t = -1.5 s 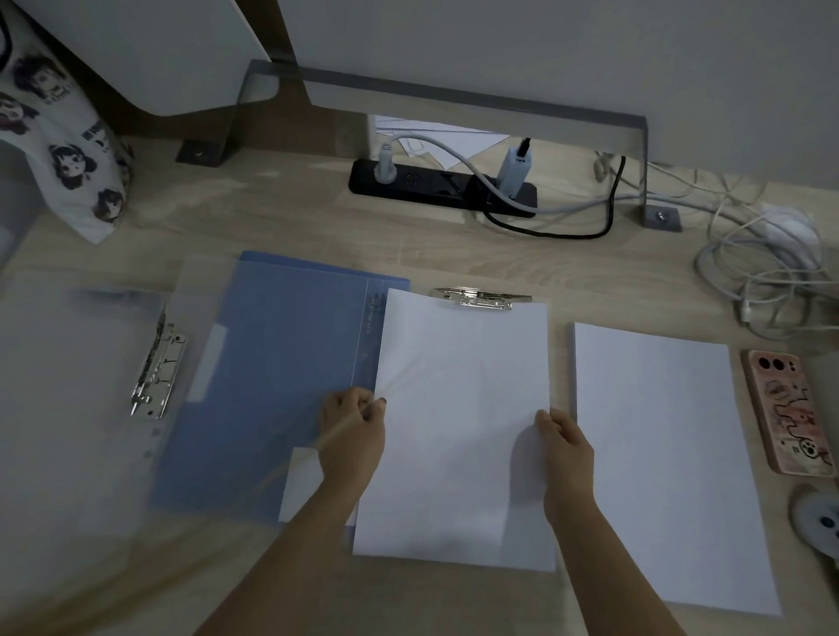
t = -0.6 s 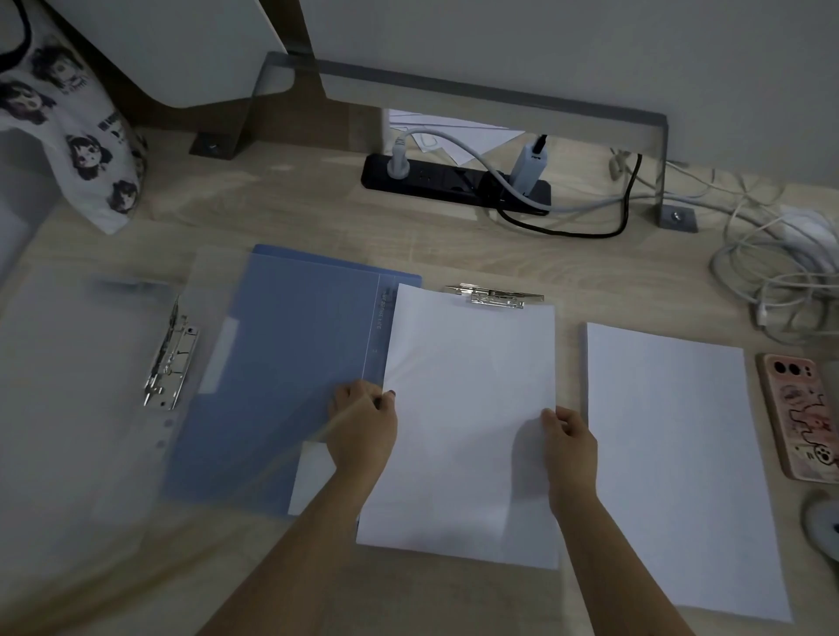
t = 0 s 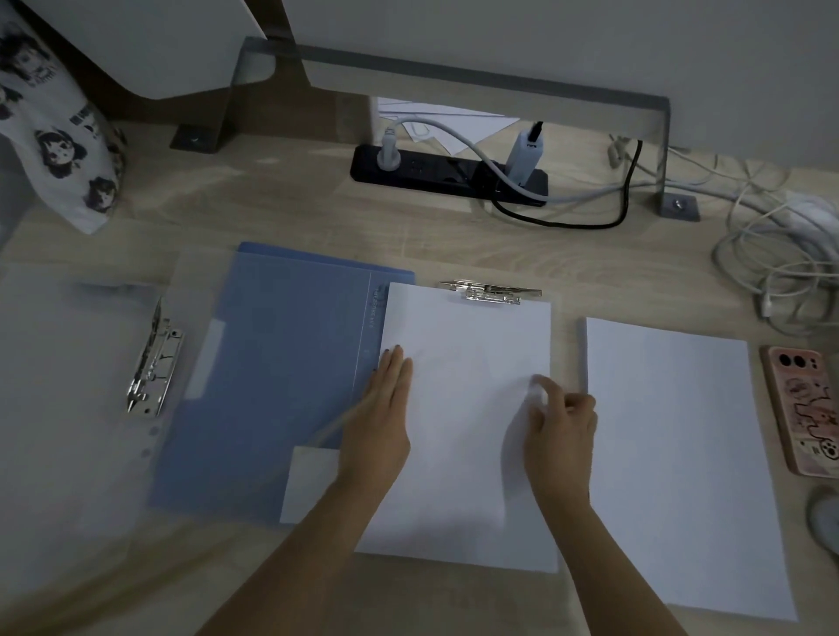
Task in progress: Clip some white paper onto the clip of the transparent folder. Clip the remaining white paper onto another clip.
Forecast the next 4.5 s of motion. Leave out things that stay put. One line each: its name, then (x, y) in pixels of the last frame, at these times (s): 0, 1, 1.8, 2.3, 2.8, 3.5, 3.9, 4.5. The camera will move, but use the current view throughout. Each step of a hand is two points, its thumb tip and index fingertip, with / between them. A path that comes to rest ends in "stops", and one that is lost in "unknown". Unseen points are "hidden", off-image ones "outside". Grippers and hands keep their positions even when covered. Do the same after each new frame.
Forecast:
left hand: (384, 419)/(404, 358) (431, 408)/(404, 357) (433, 407)/(406, 359) (432, 407)/(405, 356) (430, 406)/(404, 355) (428, 406)/(403, 356) (551, 442)/(546, 401) (610, 434)/(618, 431)
right hand: (539, 407)/(541, 377) (492, 310)/(476, 264) (449, 300)/(453, 273) (445, 307)/(463, 264) (445, 296)/(446, 279) (520, 331)/(524, 299) (644, 449)/(646, 415) (637, 445)/(634, 419)

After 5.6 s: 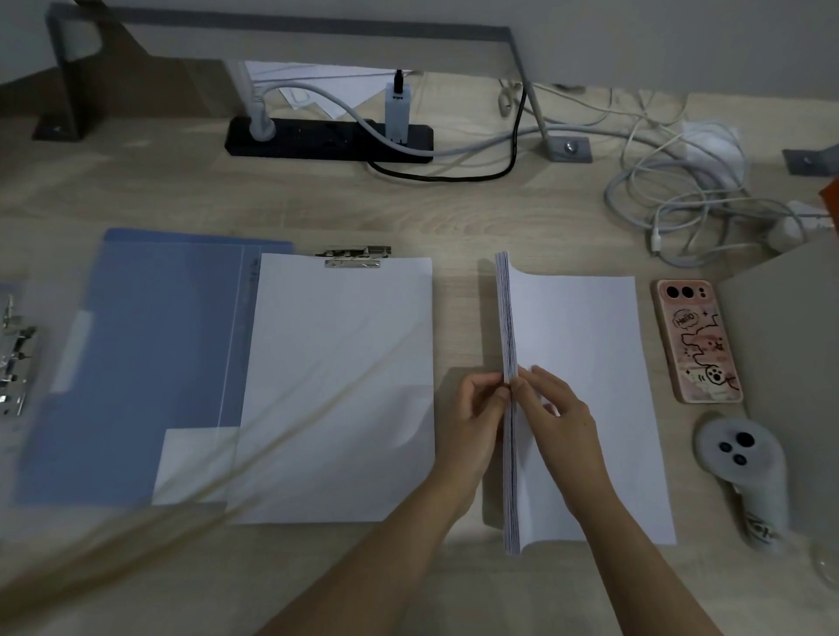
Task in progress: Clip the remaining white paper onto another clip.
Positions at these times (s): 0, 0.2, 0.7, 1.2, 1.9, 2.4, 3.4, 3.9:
white paper sheets: (574, 404) (576, 403) (568, 404) (533, 380) (176, 392) (116, 380) (117, 388) (113, 391)
left hand: (507, 385)/(511, 379) (506, 384)/(511, 378) (494, 378)/(499, 400) (464, 362)/(467, 339) (28, 387)/(22, 377) outside outside outside
right hand: (515, 380)/(513, 360) (518, 382)/(518, 363) (527, 380)/(514, 370) (592, 370)/(622, 345) (243, 423)/(231, 399) (173, 412)/(167, 390) (171, 426)/(169, 406) (172, 426)/(162, 410)

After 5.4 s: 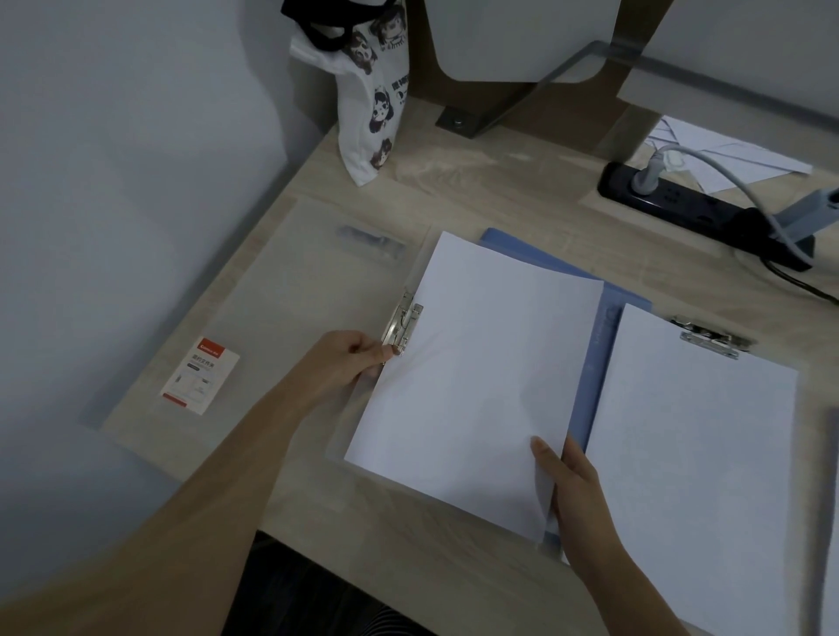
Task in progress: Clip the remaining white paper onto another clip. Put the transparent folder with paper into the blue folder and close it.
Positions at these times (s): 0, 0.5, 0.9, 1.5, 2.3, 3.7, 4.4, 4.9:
transparent clip folder: (556, 413) (572, 423) (702, 453) (671, 467) (688, 470) hidden hidden hidden
transparent clip folder: (269, 348) (269, 348) (269, 348) (269, 348) (269, 348) (269, 348) (291, 360) (322, 368)
blue folder: (511, 376) (511, 376) (511, 376) (509, 384) (527, 396) (643, 443) (573, 409) (573, 409)
white paper sheets: (482, 383) (479, 377) (721, 428) hidden hidden hidden hidden hidden
left hand: (394, 349)/(383, 366) (400, 337)/(406, 345) (704, 397)/(737, 382) (510, 407)/(468, 345) (497, 350)/(483, 348) (551, 414)/(520, 379) (312, 334)/(272, 295) (240, 333)/(202, 346)
right hand: (536, 439)/(528, 416) (521, 439)/(549, 399) (762, 423)/(669, 403) (759, 516)/(814, 482) (652, 489)/(710, 444) (717, 482)/(740, 451) (459, 388)/(458, 366) (381, 391)/(372, 380)

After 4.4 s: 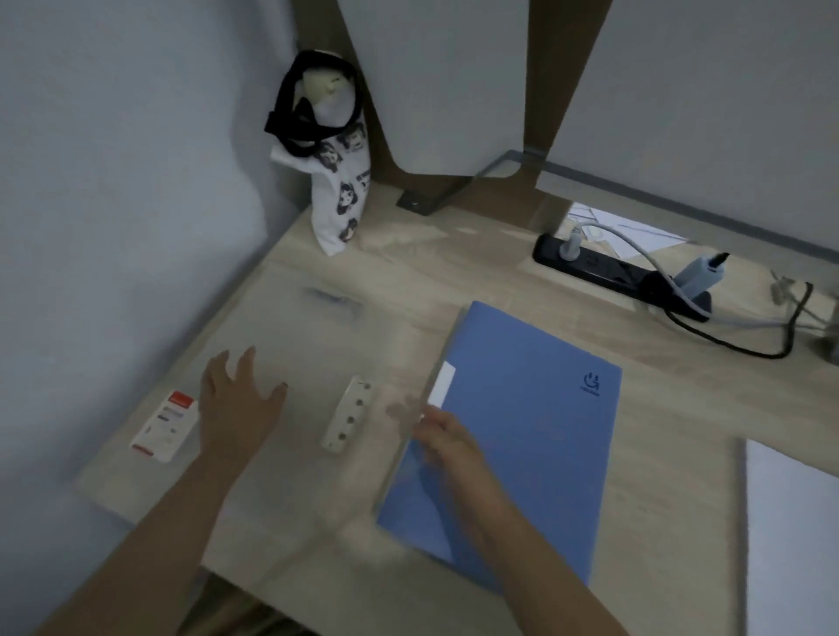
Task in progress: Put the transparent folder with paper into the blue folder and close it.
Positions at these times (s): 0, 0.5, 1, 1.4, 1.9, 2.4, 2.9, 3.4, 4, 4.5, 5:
transparent clip folder: (262, 413) (289, 419) (325, 365) (621, 462) (743, 566) (611, 499) (596, 495) (614, 477) (488, 444) stops
blue folder: (509, 443) (509, 443) (509, 443) (502, 458) (491, 442) (387, 407) (375, 404) stops
left hand: (281, 386)/(246, 352) (215, 387)/(177, 401) (194, 354)/(200, 372) (536, 464)/(558, 438) (590, 500)/(590, 455) (471, 451)/(473, 407) (545, 496)/(531, 439) (628, 432)/(606, 400) (387, 352)/(397, 372) (337, 399)/(348, 397) (361, 331)/(379, 352)
right hand: (406, 428)/(408, 410) (341, 436)/(333, 426) (397, 403)/(401, 367) (712, 541)/(695, 500) outside (712, 566)/(714, 528) (695, 563)/(695, 533) (696, 478)/(659, 421) (482, 498)/(509, 433) (491, 519)/(520, 437) (483, 525)/(522, 439)

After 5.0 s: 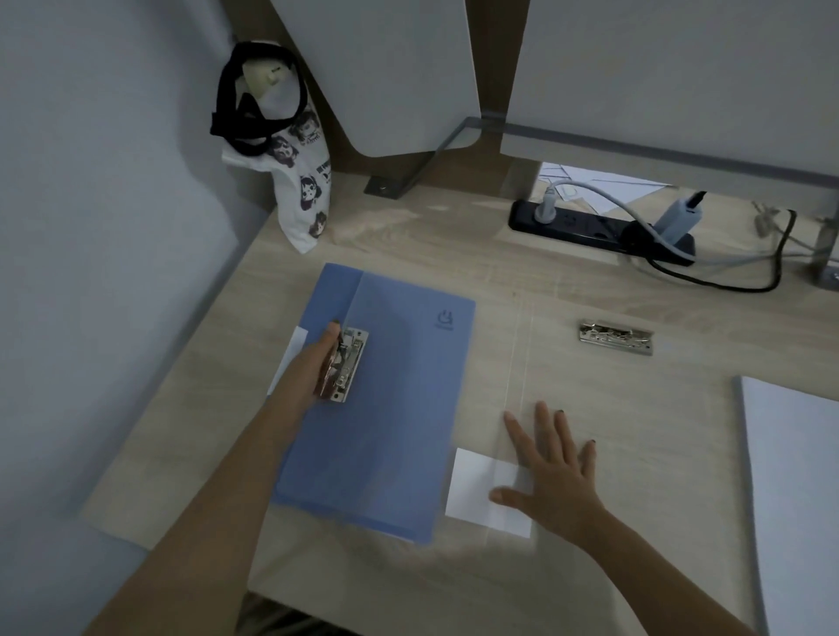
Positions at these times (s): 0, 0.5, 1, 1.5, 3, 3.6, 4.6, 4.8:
left hand: (339, 325)/(360, 342) (358, 301)/(346, 332) (540, 382)/(528, 359) (552, 377)/(527, 345) (764, 488)/(748, 450) (799, 496)/(805, 505) outside/(833, 499) (809, 500)/(809, 493)
right hand: (485, 499)/(517, 409) (488, 487)/(516, 409) (585, 372)/(597, 338) (583, 338)/(585, 318) (821, 514)/(802, 485) (820, 502)/(806, 479) outside/(818, 491) outside/(817, 500)

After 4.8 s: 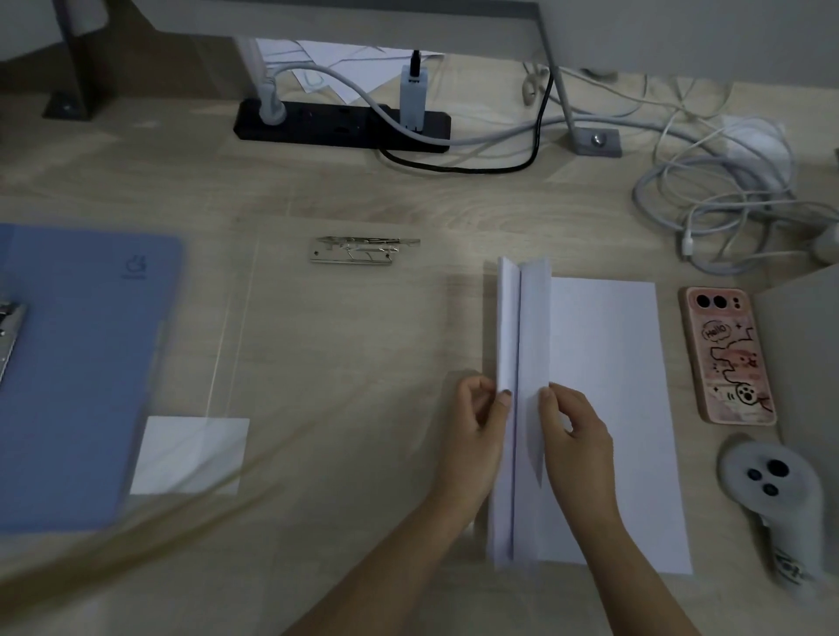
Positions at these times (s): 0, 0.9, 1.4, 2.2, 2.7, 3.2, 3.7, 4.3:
white paper sheets: (587, 420) (583, 419) (485, 388) (350, 393) stops
left hand: (509, 390)/(507, 384) (514, 389)/(500, 372) (407, 363)/(401, 337) (251, 355)/(262, 369) (241, 346)/(250, 355) (241, 349)/(240, 360) (269, 393)/(286, 326) (311, 361)/(284, 317)
right hand: (545, 395)/(534, 385) (551, 388)/(528, 380) (572, 373)/(556, 376) (430, 373)/(415, 381) (433, 356)/(422, 376) (425, 352)/(420, 377) (410, 353)/(415, 343) (402, 241)/(428, 224)

